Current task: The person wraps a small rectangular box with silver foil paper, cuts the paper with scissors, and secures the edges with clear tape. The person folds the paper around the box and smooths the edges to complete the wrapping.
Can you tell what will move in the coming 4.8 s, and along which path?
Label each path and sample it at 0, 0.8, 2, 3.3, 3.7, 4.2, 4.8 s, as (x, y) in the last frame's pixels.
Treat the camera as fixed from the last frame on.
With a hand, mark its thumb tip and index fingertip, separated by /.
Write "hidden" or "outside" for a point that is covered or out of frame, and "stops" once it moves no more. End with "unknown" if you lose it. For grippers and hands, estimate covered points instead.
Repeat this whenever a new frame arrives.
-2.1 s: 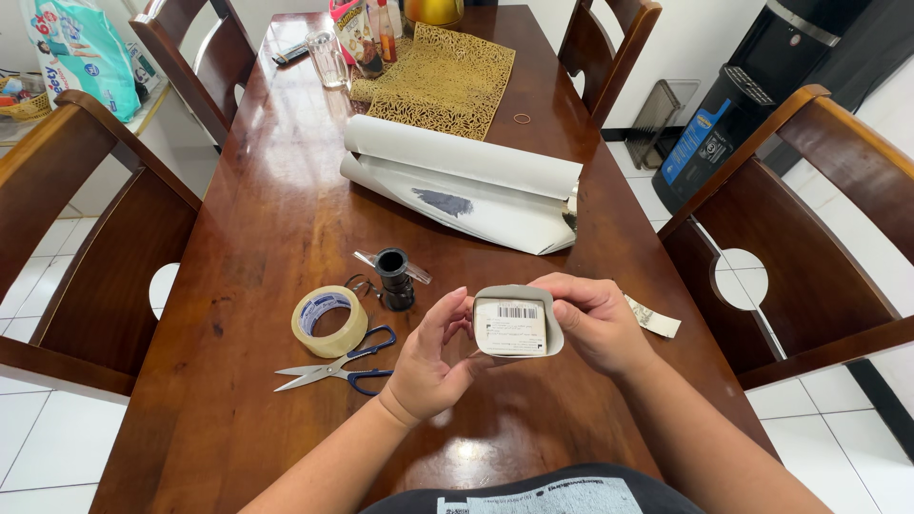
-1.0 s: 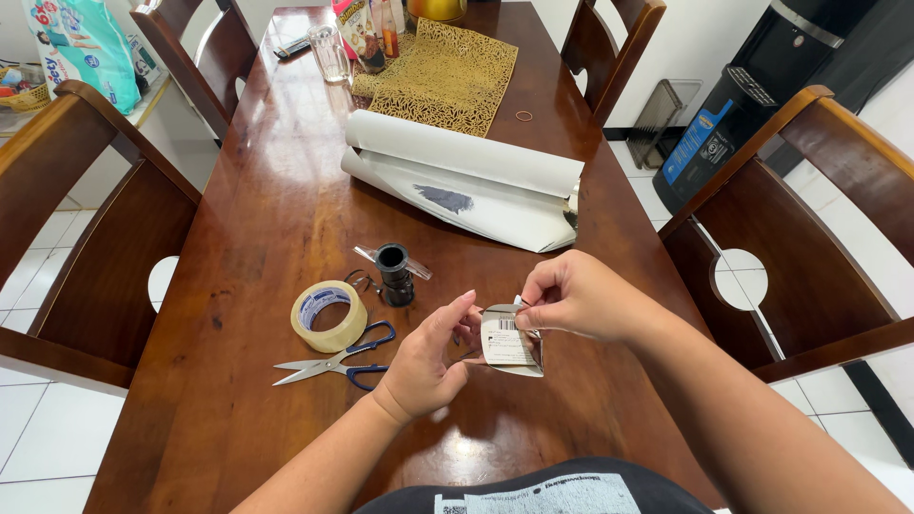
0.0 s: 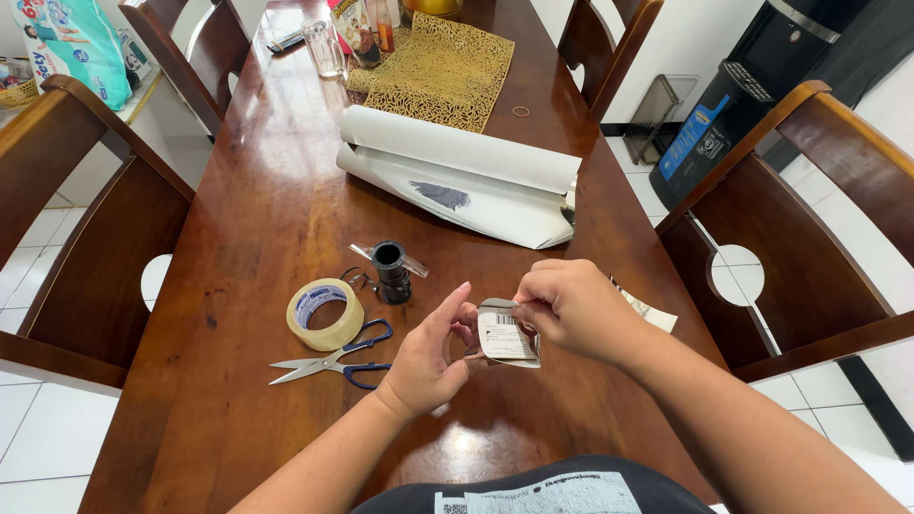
small box wrapped in silver foil paper: (507, 334) (508, 322) (487, 318) (484, 319) (483, 309) (498, 314) (499, 318)
left hand: (476, 359)/(466, 287) (485, 362)/(461, 280) (480, 366)/(482, 291) (481, 361)/(479, 293) (485, 347)/(475, 283) (507, 351)/(491, 281) (498, 353)/(493, 291)
right hand: (517, 311)/(527, 308) (523, 302)/(523, 301) (521, 366)/(510, 308) (524, 350)/(546, 302) (507, 351)/(513, 292) (527, 332)/(534, 299) (525, 344)/(532, 326)

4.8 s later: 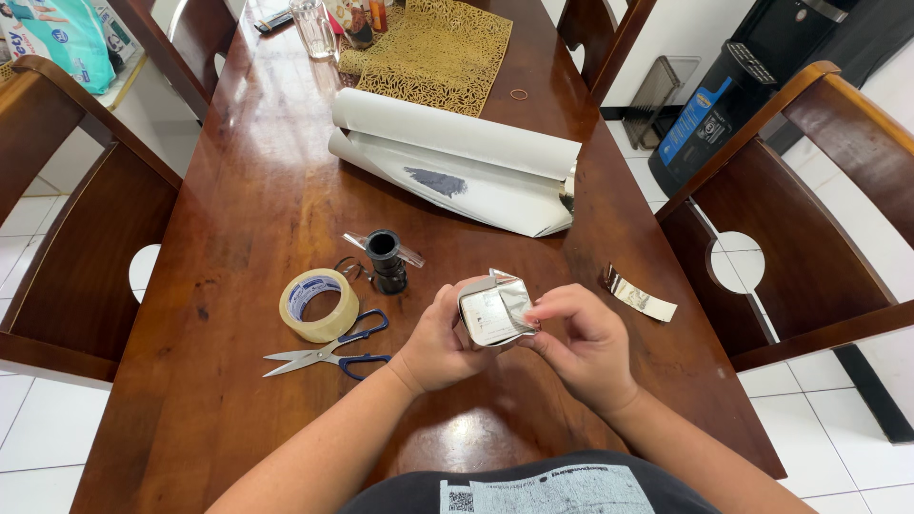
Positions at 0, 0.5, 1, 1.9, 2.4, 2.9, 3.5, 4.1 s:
small box wrapped in silver foil paper: (497, 311) (495, 312) (494, 313) (488, 315) (488, 325) (491, 324) (501, 333) (500, 336)
left hand: (496, 347)/(491, 283) (493, 350)/(493, 284) (488, 348)/(491, 287) (486, 351)/(486, 291) (482, 358)/(484, 300) (482, 360)/(486, 300) (499, 369)/(503, 309) (488, 372)/(496, 315)
right hand: (524, 338)/(531, 320) (521, 340)/(527, 333) (524, 336)/(521, 333) (514, 346)/(512, 335) (514, 348)/(518, 328) (517, 344)/(518, 340) (518, 309)/(510, 302) (509, 315)/(508, 313)

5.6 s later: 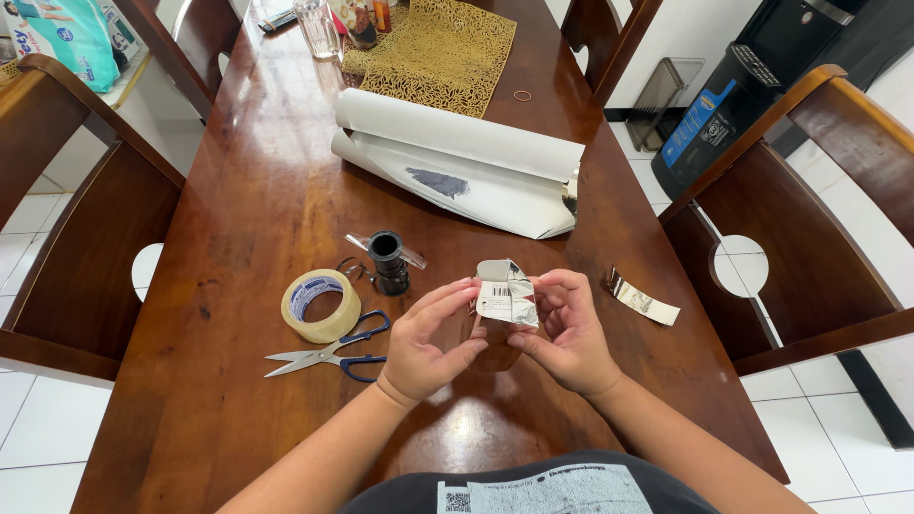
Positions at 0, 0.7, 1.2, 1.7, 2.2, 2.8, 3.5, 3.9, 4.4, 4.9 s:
small box wrapped in silver foil paper: (504, 303) (501, 313) (498, 324) (497, 330) (499, 331) (497, 325) (494, 324) (493, 324) (500, 312) (505, 304)
left hand: (481, 342)/(473, 290) (464, 295)/(469, 274) (474, 305)/(483, 297) (481, 313)/(487, 306) (480, 313)/(486, 303) (479, 304)/(484, 294) (481, 295)/(481, 294) (479, 302)/(484, 290) (476, 302)/(464, 283) (484, 331)/(488, 306)
right hand: (514, 341)/(540, 285) (514, 350)/(536, 298) (513, 356)/(532, 306) (509, 359)/(530, 309) (509, 359)/(526, 301) (507, 355)/(524, 298) (502, 355)/(519, 297) (504, 356)/(523, 299) (510, 348)/(531, 293) (514, 339)/(538, 285)

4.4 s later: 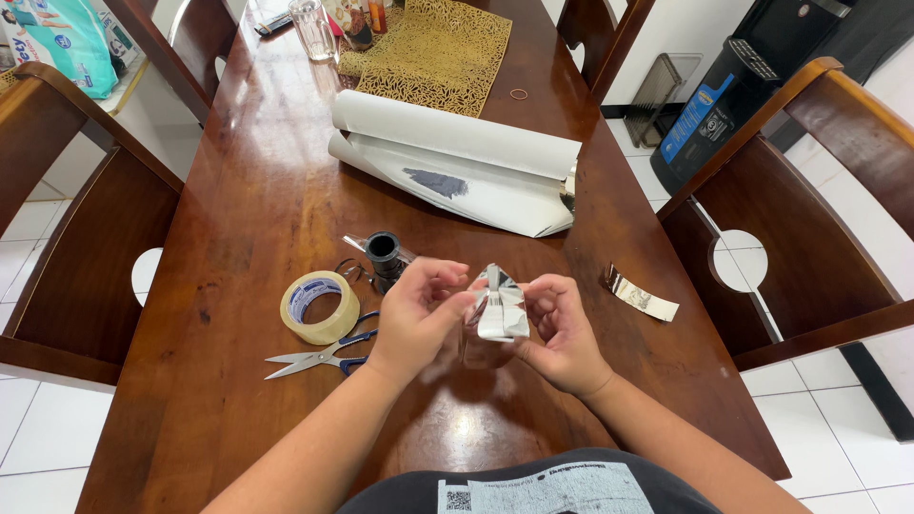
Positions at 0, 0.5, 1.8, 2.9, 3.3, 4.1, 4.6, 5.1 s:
left hand: (473, 300)/(461, 282) (481, 329)/(484, 304) (477, 317)/(483, 305) (486, 348)/(483, 342) (490, 353)/(487, 346) (488, 355)/(483, 343) (489, 352)/(488, 338) (479, 352)/(473, 308)
right hand: (508, 346)/(528, 290) (511, 336)/(535, 282) (501, 333)/(531, 287) (506, 349)/(534, 306) (509, 347)/(538, 310) (509, 342)/(538, 301) (508, 346)/(533, 306) (502, 350)/(520, 308)

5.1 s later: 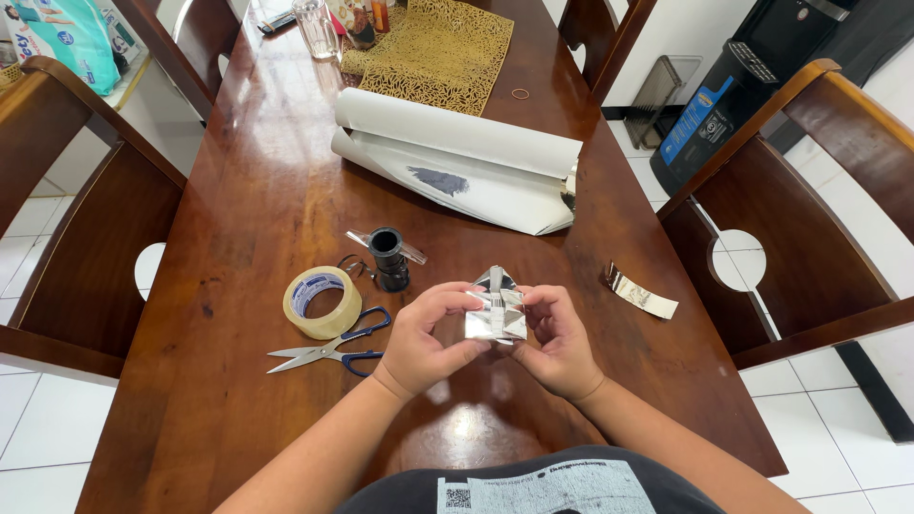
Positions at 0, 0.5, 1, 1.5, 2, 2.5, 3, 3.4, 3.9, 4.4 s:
small box wrapped in silver foil paper: (496, 314) (491, 317) (498, 334) (504, 339) stops
left hand: (483, 347)/(478, 303) (481, 350)/(477, 315) (488, 364)/(488, 332) (494, 366)/(494, 330) (498, 370)/(500, 340) (500, 370)/(498, 339) (496, 372)/(509, 343) (497, 374)/(511, 353) (497, 375)/(508, 351) (497, 369)/(498, 343)
right hand: (505, 346)/(523, 304) (501, 357)/(502, 316) (521, 316)/(516, 294) (521, 322)/(517, 315) (522, 324)/(521, 315) (533, 332)/(522, 316) (523, 323)/(524, 317) (521, 334)/(519, 324) (509, 339)/(512, 328) (513, 330)/(518, 323)

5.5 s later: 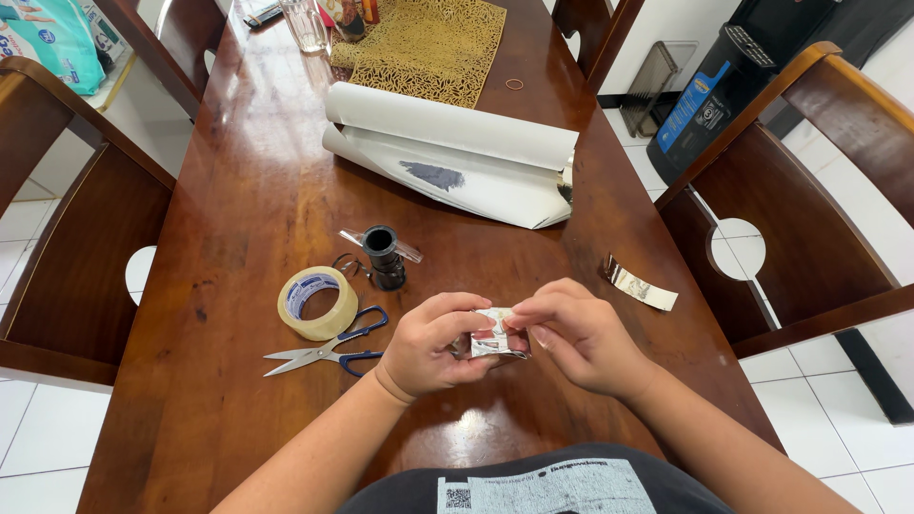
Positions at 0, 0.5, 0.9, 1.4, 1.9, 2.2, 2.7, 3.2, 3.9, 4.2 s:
small box wrapped in silver foil paper: (498, 333) (499, 331) (495, 332) (497, 334) (496, 334) (495, 337) (494, 344) (495, 344) (462, 341) (419, 347)
left hand: (489, 358)/(487, 323) (492, 355)/(490, 329) (496, 355)/(492, 330) (496, 358)/(493, 336) (494, 359)/(488, 334) (495, 360)/(487, 338) (493, 361)/(490, 341) (487, 362)/(482, 346) (448, 374)/(449, 335) (409, 374)/(405, 342)
right hand: (539, 331)/(517, 313) (518, 366)/(521, 325) (519, 341)/(520, 343) (513, 341)/(524, 303) (530, 339)/(509, 329) (517, 355)/(506, 335) (508, 344)/(502, 341) (512, 332)/(505, 307) (479, 366)/(473, 333) (438, 371)/(430, 337)

